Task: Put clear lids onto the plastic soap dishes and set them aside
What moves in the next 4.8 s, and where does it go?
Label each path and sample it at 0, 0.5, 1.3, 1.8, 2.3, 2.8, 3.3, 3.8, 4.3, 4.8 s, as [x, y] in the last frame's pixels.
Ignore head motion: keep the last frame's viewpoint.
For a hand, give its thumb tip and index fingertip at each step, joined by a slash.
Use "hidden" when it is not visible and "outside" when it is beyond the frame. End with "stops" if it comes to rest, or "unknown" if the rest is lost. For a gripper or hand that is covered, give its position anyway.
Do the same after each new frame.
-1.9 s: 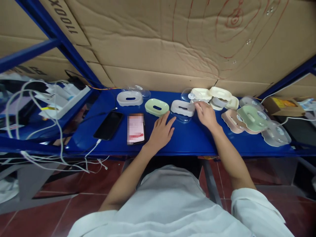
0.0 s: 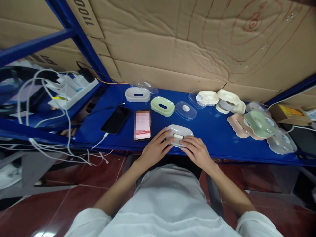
lavender slotted soap tray: [179, 134] [176, 136] [176, 138] [188, 112] [186, 104] [187, 101] [184, 105] stops
lavender slotted soap tray: [138, 95] [138, 95] [138, 95] [138, 95] [139, 94] [150, 99] [154, 98] [159, 104] [180, 122] [187, 129]
green slotted soap tray: [162, 106] [162, 106] [162, 106] [162, 106] [167, 108] [171, 112] stops
cream soap dish base: [209, 97] [209, 97] [209, 97] [209, 97] [209, 97] [209, 97] [208, 96] [209, 92] [187, 136] [188, 132]
clear plastic lid: [186, 111] [186, 114] [176, 135] [188, 110] [185, 101] [187, 99] [184, 103] stops
left hand: [171, 146]/[176, 139] [170, 146]/[171, 136] [172, 146]/[170, 131] [143, 112]/[145, 104] [140, 104]/[142, 96] [147, 103]/[150, 100] [149, 102]/[153, 100] [155, 112]/[158, 108] [178, 132]/[183, 129] [182, 141]/[187, 136]
right hand: [184, 149]/[179, 143] [190, 120]/[190, 113] [182, 150]/[179, 139] [191, 121]/[192, 110] [167, 118]/[166, 113] [182, 108]/[178, 103] [205, 106]/[205, 97] [208, 98]/[209, 96] [192, 141]/[190, 131] [195, 142]/[190, 133]

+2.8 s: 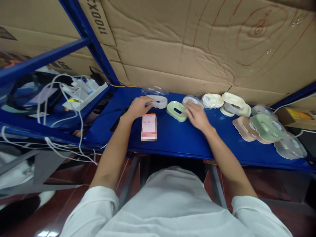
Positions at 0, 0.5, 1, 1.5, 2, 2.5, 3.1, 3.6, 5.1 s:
lavender slotted soap tray: [157, 101] [160, 101] [166, 106] [186, 124] [193, 131] [191, 131] [185, 131] [185, 130] [186, 133]
cream soap dish base: [213, 100] [213, 99] [214, 95] [193, 137] [194, 134] [191, 134] [185, 133] stops
left hand: [153, 105]/[157, 102] [156, 104]/[159, 102] [163, 114]/[165, 110] [185, 134]/[189, 131] [188, 143]/[193, 137] [186, 142]/[191, 138] [179, 140]/[185, 136] [180, 140]/[185, 136] [183, 143]/[187, 141]
right hand: [188, 111]/[183, 105] [209, 108]/[210, 99] [213, 101]/[214, 98] [198, 142]/[195, 133] [200, 144]/[195, 135] [199, 144]/[192, 136] [192, 142]/[187, 134] [192, 143]/[188, 135] [195, 145]/[188, 137]

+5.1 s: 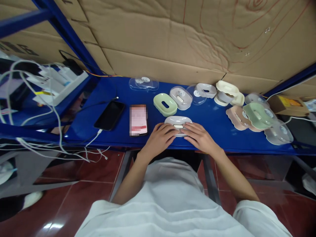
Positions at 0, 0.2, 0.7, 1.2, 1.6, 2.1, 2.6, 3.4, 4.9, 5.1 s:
lavender slotted soap tray: [178, 125] [179, 126] [178, 128] [178, 131] [176, 131] [177, 130] [200, 108] [191, 99] stops
lavender slotted soap tray: [205, 91] [205, 91] [205, 91] [205, 91] [205, 91] [205, 91] [205, 91] [205, 91] [187, 120] [187, 120]
green slotted soap tray: [165, 105] [165, 105] [165, 105] [165, 105] [165, 105] [165, 105] [170, 102] [158, 98] stops
cream soap dish base: [228, 88] [228, 88] [228, 88] [228, 88] [228, 88] [228, 88] [228, 88] [228, 88] [190, 140] [186, 133]
clear plastic lid: [197, 95] [197, 94] [203, 105] [178, 128] [176, 128] [177, 128] [200, 106] [192, 97] stops
clear plastic lid: [146, 83] [146, 83] [146, 83] [146, 83] [146, 83] [146, 83] [146, 83] [147, 82] [168, 115] [167, 115]
left hand: [174, 136]/[179, 133] [174, 136]/[178, 129] [173, 138]/[173, 129] [174, 140]/[168, 116] [173, 140]/[171, 119] [174, 139]/[173, 121] [164, 113]/[169, 103] [145, 88]/[143, 76] [165, 125]/[165, 114] [171, 126]/[173, 115]
right hand: [187, 137]/[180, 130] [196, 110]/[195, 100] [203, 114]/[207, 107] [187, 140]/[181, 128] [182, 142]/[176, 130] [182, 140]/[178, 128] [198, 113]/[202, 104] [206, 96]/[204, 92] [186, 155]/[178, 147] [184, 144]/[176, 138]

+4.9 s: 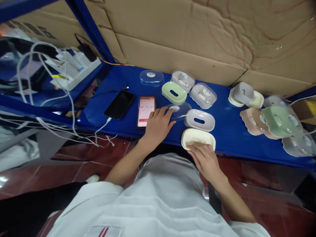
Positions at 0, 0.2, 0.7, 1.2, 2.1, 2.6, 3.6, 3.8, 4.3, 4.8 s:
lavender slotted soap tray: [199, 120] [199, 120] [203, 119] [189, 129] [193, 125] [195, 127] [189, 125] [189, 126] [189, 127] [191, 130]
cream soap dish base: [198, 140] [195, 132] [188, 131] [189, 132] hidden hidden hidden hidden hidden hidden
clear plastic lid: [178, 111] [178, 111] [168, 112] [168, 112] [193, 123] [197, 127] [190, 123] [190, 124] [190, 124] [192, 128]
left hand: [173, 121]/[174, 110] [180, 122]/[182, 111] [183, 139]/[188, 131] [182, 139]/[184, 135] [191, 137]/[197, 126] [186, 134]/[197, 126] [184, 134]/[187, 119] [184, 135]/[185, 117] [182, 135]/[184, 116] [186, 140]/[189, 121]
right hand: [192, 154]/[185, 145] [191, 143]/[183, 136] [210, 132]/[209, 124] [195, 143]/[192, 135] [199, 136]/[205, 120] [198, 136]/[204, 123] [198, 134]/[196, 121] [198, 136]/[196, 123] [195, 137]/[197, 123] [199, 142]/[201, 128]

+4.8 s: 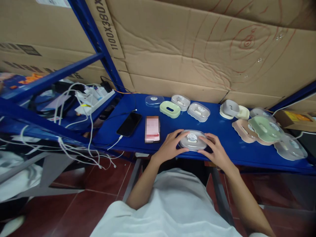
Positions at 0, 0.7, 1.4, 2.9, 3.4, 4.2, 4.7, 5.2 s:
lavender slotted soap tray: [192, 141] [214, 111] [211, 108] stops
lavender slotted soap tray: [231, 108] [231, 108] [232, 106] [205, 130] stops
green slotted soap tray: [170, 109] [170, 109] [170, 109] [180, 124] [180, 125] [178, 124] [174, 119] [174, 117]
cream soap dish base: [226, 113] hidden hidden [227, 111] [227, 111] [230, 105] [186, 134] [186, 135]
clear plastic lid: [192, 138] [214, 109] [212, 106] stops
left hand: [188, 150]/[189, 133] [186, 147]/[188, 138] [186, 147]/[188, 139] [180, 134]/[184, 130] [181, 134]/[185, 131] [179, 132]/[183, 129] [176, 126]/[178, 122] [173, 132]/[182, 126]
right hand: [200, 152]/[200, 138] [215, 113]/[223, 111] [216, 112]/[222, 103] [229, 109]/[230, 107] [230, 106]/[232, 103] [233, 108]/[232, 106] [198, 144]/[192, 138] [208, 136]/[209, 131]

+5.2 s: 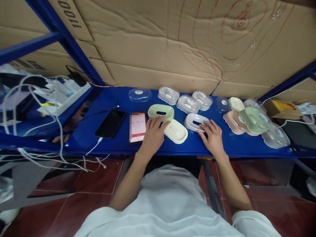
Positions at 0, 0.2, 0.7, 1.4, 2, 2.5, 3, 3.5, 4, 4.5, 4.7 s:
lavender slotted soap tray: [197, 123] [197, 124] [180, 129] [179, 131] [178, 132] [179, 137] [178, 136] [178, 136] [183, 95] [174, 90] [174, 90]
cream soap dish base: [175, 132] [176, 132] [179, 133] [179, 132] [178, 133] [179, 138] hidden hidden hidden hidden hidden
clear plastic lid: [223, 105] [223, 105] [223, 105] [221, 103] [214, 109] [200, 126] [178, 133] [178, 134] [184, 92] [175, 87] [175, 87]
left hand: [161, 129]/[170, 123] [171, 141]/[176, 138] [172, 139]/[174, 135] [172, 139]/[175, 135] [173, 140]/[174, 137] [172, 144]/[175, 133] [172, 144]/[175, 134] [171, 144]/[174, 136] [171, 140]/[171, 126] [171, 140]/[173, 132] [171, 140]/[173, 134]
right hand: [199, 131]/[200, 125] [199, 132]/[198, 127] [181, 143]/[178, 134] [211, 100]/[222, 99] [214, 110]/[217, 107] [202, 137]/[203, 128] [183, 148]/[180, 137] [184, 147]/[179, 138] [183, 105]/[185, 93] [210, 86]/[213, 84] [222, 95]/[227, 95]

